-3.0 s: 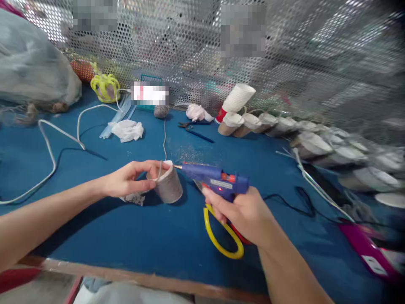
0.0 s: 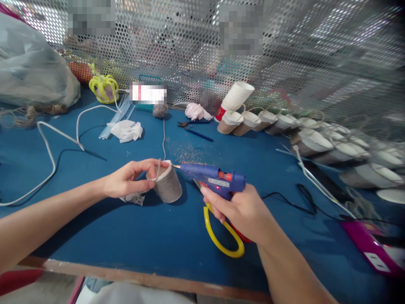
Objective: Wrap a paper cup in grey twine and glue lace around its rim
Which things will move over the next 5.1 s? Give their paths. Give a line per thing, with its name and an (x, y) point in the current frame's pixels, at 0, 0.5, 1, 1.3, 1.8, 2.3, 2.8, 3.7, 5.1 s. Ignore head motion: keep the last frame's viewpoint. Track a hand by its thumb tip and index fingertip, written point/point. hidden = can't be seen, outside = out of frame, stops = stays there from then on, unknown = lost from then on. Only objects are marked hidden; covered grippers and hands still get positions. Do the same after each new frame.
twine-wrapped paper cup: (168, 182) (168, 183) (168, 184) (168, 186) (169, 189) (163, 191) (162, 190) (167, 203) (171, 194)
blue hot glue gun: (216, 180) (218, 187) (221, 153) (211, 155) (214, 161) stops
strand of grey twine: (164, 144) (164, 144) (164, 144) (164, 144) (163, 151) (194, 141) (193, 144) (178, 150) (177, 149)
left hand: (158, 183)/(151, 185) (158, 183)/(151, 185) (157, 185)/(151, 186) (156, 188)/(151, 189) (157, 198)/(153, 201) (161, 179)/(153, 182) (159, 177)/(154, 179) (155, 188)/(150, 188) (161, 197)/(162, 199)
right hand: (202, 189)/(217, 210) (204, 196)/(209, 212) (214, 157)/(216, 166) (206, 156)/(214, 164) (156, 156)/(160, 165) (200, 153)/(202, 160) (203, 158)/(205, 166) (181, 169)/(183, 178) (182, 167)/(182, 177)

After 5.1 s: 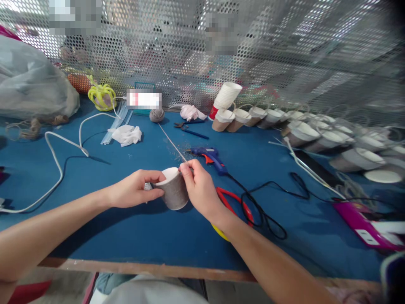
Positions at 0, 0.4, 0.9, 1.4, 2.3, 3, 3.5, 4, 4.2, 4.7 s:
twine-wrapped paper cup: (173, 189) (174, 189) (170, 192) (170, 189) (187, 240) (181, 199) (177, 190) (172, 180) stops
blue hot glue gun: (211, 156) (211, 156) (211, 156) (211, 156) (211, 156) (211, 156) (209, 153) (219, 171) (216, 182) (210, 186)
strand of grey twine: (175, 148) (175, 147) (170, 148) (168, 150) (172, 168) (149, 150) stops
left hand: (164, 193)/(165, 194) (166, 194)/(164, 194) (169, 190)/(162, 191) (169, 187)/(166, 188) (173, 238)/(162, 232) (172, 201)/(161, 201) (170, 188)/(159, 191) (165, 180)/(156, 183) stops
right hand: (182, 164)/(182, 173) (180, 166)/(179, 172) (177, 167)/(178, 174) (174, 170)/(176, 176) (165, 128)/(166, 130) (202, 145)/(206, 151) (210, 159)/(212, 152) (207, 184)/(202, 184) (202, 192)/(214, 206) (201, 193)/(206, 197)

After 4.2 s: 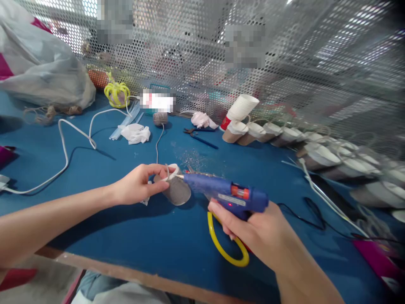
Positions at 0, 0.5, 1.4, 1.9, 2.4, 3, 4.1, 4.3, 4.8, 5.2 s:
blue hot glue gun: (228, 193) (220, 197) (217, 200) (226, 192) (226, 191) (218, 202) (228, 189) (227, 186) (230, 193) (232, 175)
left hand: (171, 183)/(161, 186) (172, 184)/(161, 185) (173, 182)/(163, 184) (171, 184)/(163, 186) (169, 185)/(162, 187) (170, 185)/(163, 186) (164, 189)/(158, 190) stops
right hand: (209, 202)/(220, 220) (207, 204)/(212, 208) (207, 207)/(213, 215) (212, 197)/(220, 212) (212, 198)/(221, 215) (206, 210)/(220, 226) (210, 198)/(233, 221) (210, 197)/(232, 218) (212, 202)/(231, 222) (216, 186)/(231, 208)

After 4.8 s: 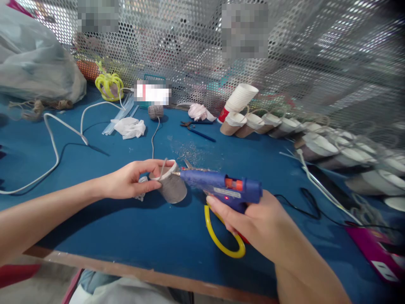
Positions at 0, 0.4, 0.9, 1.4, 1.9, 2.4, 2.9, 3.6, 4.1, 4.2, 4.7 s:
twine-wrapped paper cup: (171, 183) (172, 183) (172, 187) (174, 191) (173, 187) (171, 191) (171, 198) (174, 208) (178, 203) (178, 203) (174, 200)
blue hot glue gun: (225, 187) (228, 167) (216, 154) (219, 159) stops
strand of grey twine: (153, 144) (153, 144) (153, 144) (153, 144) (182, 144) (187, 143) (187, 148) (175, 154) stops
left hand: (160, 183)/(153, 184) (159, 184)/(152, 185) (160, 191)/(154, 193) (162, 201)/(159, 205) (162, 189)/(161, 191) (163, 183)/(162, 186) (164, 186)/(160, 191) (164, 196)/(160, 200) (162, 200)/(162, 203) (165, 205)/(162, 203) (171, 203)/(169, 201)
right hand: (208, 196)/(227, 216) (212, 180)/(227, 201) (206, 158)/(214, 164) (186, 152)/(188, 170) (199, 154)/(199, 162) (215, 158)/(216, 165) (210, 161)/(210, 168) (186, 168)/(187, 179) (188, 164)/(188, 179) stops

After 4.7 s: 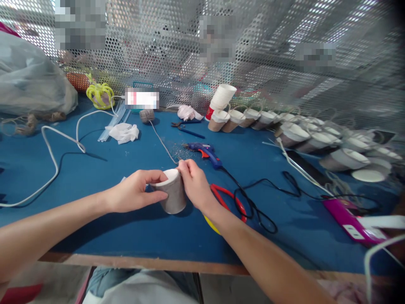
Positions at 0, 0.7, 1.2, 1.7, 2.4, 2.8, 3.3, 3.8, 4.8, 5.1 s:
twine-wrapped paper cup: (171, 192) (173, 185) (173, 186) (172, 188) (173, 188) (169, 188) (169, 182) (168, 175) stops
blue hot glue gun: (206, 152) (206, 152) (206, 152) (206, 152) (206, 152) (206, 152) (202, 150) (218, 149) (206, 175) (204, 176)
strand of grey twine: (167, 150) (165, 149) (165, 149) (164, 150) (160, 151) (155, 140) stops
left hand: (168, 194)/(167, 193) (168, 189)/(167, 189) (166, 188)/(163, 190) (170, 191)/(163, 191) (168, 190)/(164, 192) (164, 188)/(165, 190) (161, 184)/(165, 188) (160, 178)/(160, 184) (160, 174)/(158, 182) (161, 174)/(158, 181)
right hand: (180, 160)/(180, 171) (181, 160)/(180, 167) (182, 160)/(183, 168) (178, 162)/(179, 170) (173, 167)/(169, 169) (187, 157)/(184, 159) (207, 159)/(208, 157) (206, 162)/(206, 162) (194, 184)/(202, 195) (192, 186)/(199, 191)

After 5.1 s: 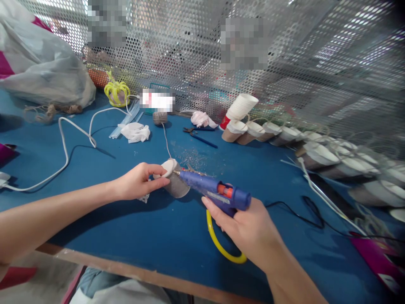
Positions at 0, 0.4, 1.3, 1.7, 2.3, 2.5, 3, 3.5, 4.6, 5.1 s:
blue hot glue gun: (217, 191) (222, 186) (214, 195) (210, 196) (219, 190) (221, 185) (222, 183) (221, 187) (211, 159) hidden
left hand: (169, 180)/(164, 187) (167, 182)/(165, 188) (168, 181)/(164, 187) (167, 181)/(165, 186) (166, 182)/(164, 187) (165, 182)/(165, 187) (165, 183)/(166, 187) (165, 183)/(166, 187) (167, 190)/(165, 196) (167, 192)/(167, 197)
right hand: (202, 199)/(209, 205) (207, 193)/(216, 207) (206, 199)/(206, 204) (202, 202)/(206, 204) (206, 195)/(211, 205) (207, 192)/(212, 203) (208, 192)/(216, 207) (207, 193)/(216, 207) (209, 157)/(213, 164) (184, 163)/(191, 171)

